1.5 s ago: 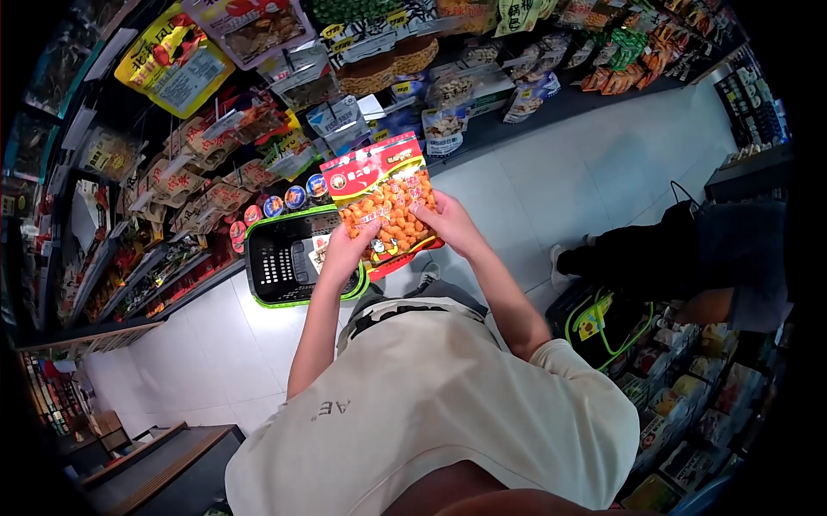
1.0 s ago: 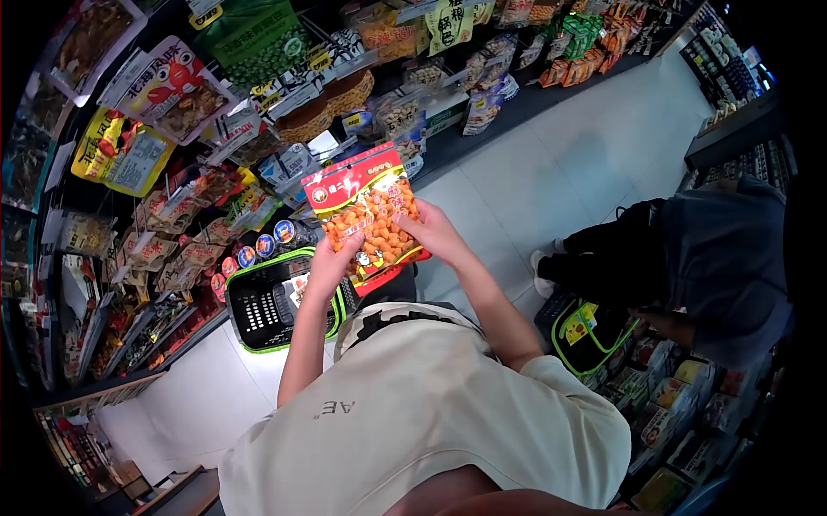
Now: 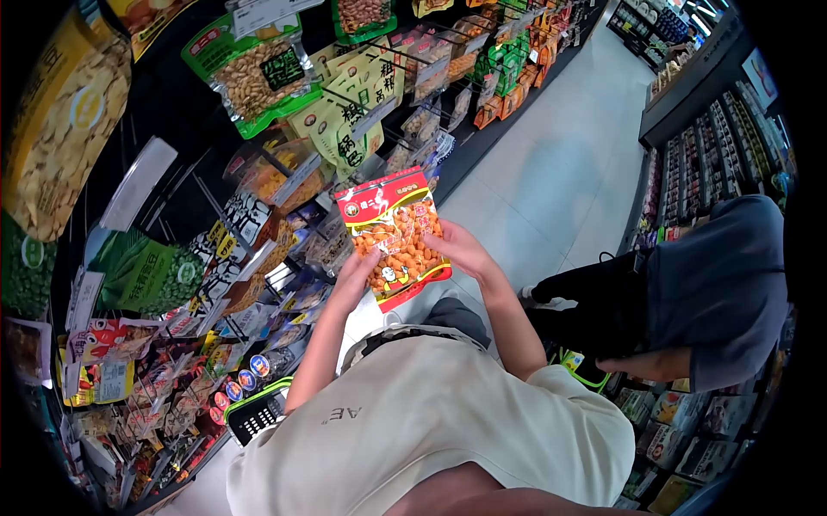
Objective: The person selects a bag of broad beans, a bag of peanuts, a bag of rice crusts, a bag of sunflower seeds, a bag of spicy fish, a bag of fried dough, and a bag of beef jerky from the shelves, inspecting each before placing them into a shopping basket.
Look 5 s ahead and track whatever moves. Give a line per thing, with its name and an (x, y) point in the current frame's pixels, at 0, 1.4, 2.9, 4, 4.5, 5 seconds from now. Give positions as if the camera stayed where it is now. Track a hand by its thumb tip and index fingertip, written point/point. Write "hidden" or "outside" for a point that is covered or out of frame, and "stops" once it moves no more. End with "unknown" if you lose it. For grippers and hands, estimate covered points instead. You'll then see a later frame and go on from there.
red bag of orange peanut snacks: (394, 239) (519, 101) outside outside stops
left hand: (373, 250)/(383, 243) (514, 96)/(512, 101) outside outside stops
right hand: (424, 237)/(415, 226) (547, 88)/(534, 91) outside outside stops

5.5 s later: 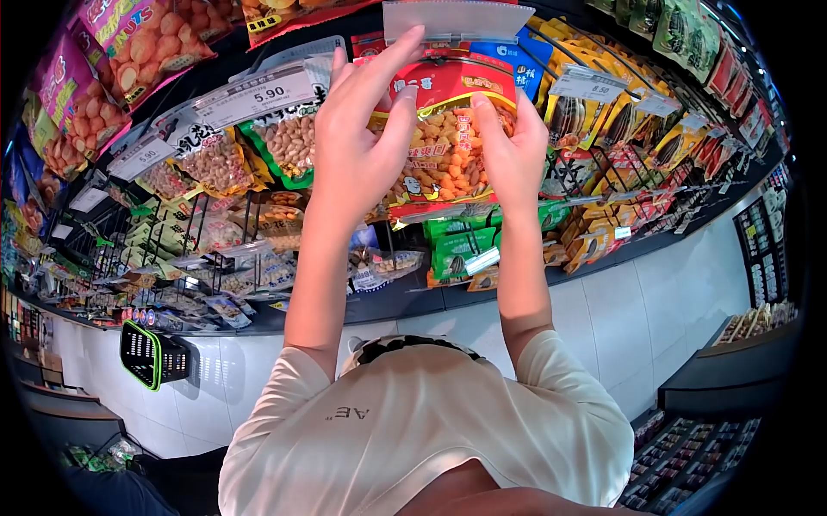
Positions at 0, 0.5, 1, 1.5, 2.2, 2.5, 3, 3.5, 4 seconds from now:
red bag of orange peanut snacks: (443, 137) (428, 106) (409, 114) (409, 114) (409, 114) (409, 114) hidden hidden hidden
left hand: (403, 92)/(415, 34) (400, 158)/(415, 121) (317, 323)/(324, 313) (272, 346)/(276, 349) (237, 408)/(243, 406) (192, 390)/(197, 388) (177, 402)/(181, 399) (154, 389)/(157, 389) (129, 364)/(130, 364)
right hand: (483, 97)/(482, 93) (458, 82)/(459, 79) (323, 270)/(321, 259) (274, 338)/(281, 330) (211, 354)/(216, 352) (195, 355)/(200, 354) (165, 367)/(170, 366) (136, 371)/(140, 369) (113, 357)/(117, 355)

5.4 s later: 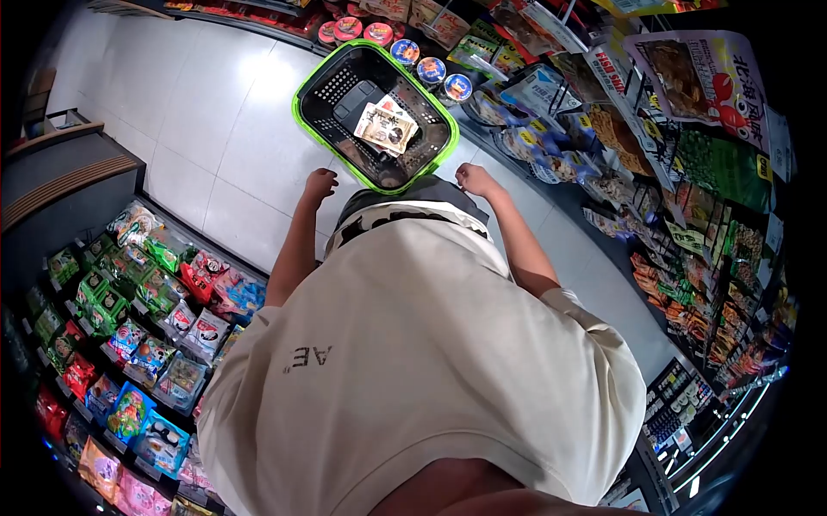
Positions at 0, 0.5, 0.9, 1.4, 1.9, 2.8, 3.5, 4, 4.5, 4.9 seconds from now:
tan beef jerky pouch: (384, 129) (384, 129) (384, 129) (385, 123) (389, 111) (447, 100) (274, 28) (267, 22) outside outside
left hand: (333, 174)/(336, 175) (385, 160)/(387, 161) (369, 119)/(364, 116) (367, 121)/(358, 115) (380, 117)/(380, 117) (425, 80)/(420, 76) (268, 11)/(266, 6) outside outside outside
right hand: (457, 175)/(458, 174) (442, 147)/(444, 138) (403, 129)/(414, 129) (400, 134)/(405, 135) (402, 128)/(414, 118) (467, 80)/(462, 74) (294, 12)/(304, 8) (293, 0)/outside outside outside

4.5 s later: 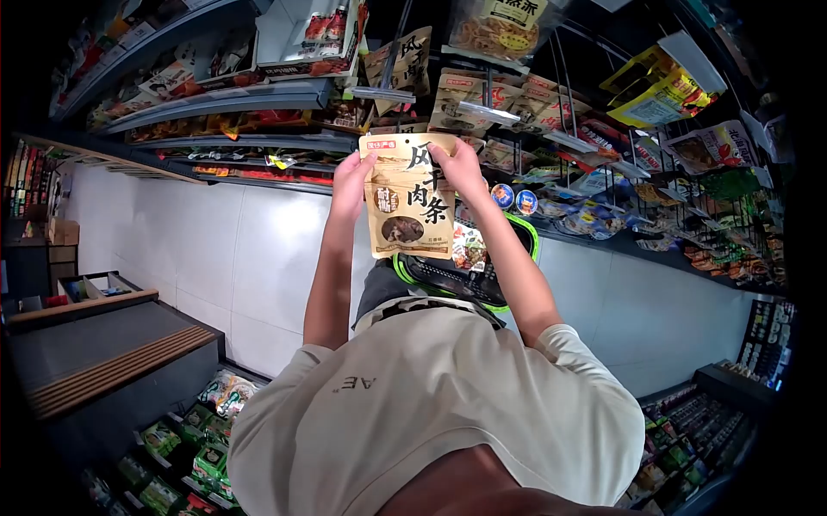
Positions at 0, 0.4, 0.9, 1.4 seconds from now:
tan beef jerky pouch: (408, 195) (384, 146) (385, 126) (390, 118)
left hand: (373, 154)/(380, 151) (355, 112)/(364, 110) (354, 98)/(361, 95) (358, 88)/(361, 94)
right hand: (433, 146)/(435, 143) (415, 109)/(416, 109) (413, 94)/(417, 96) (410, 86)/(417, 89)

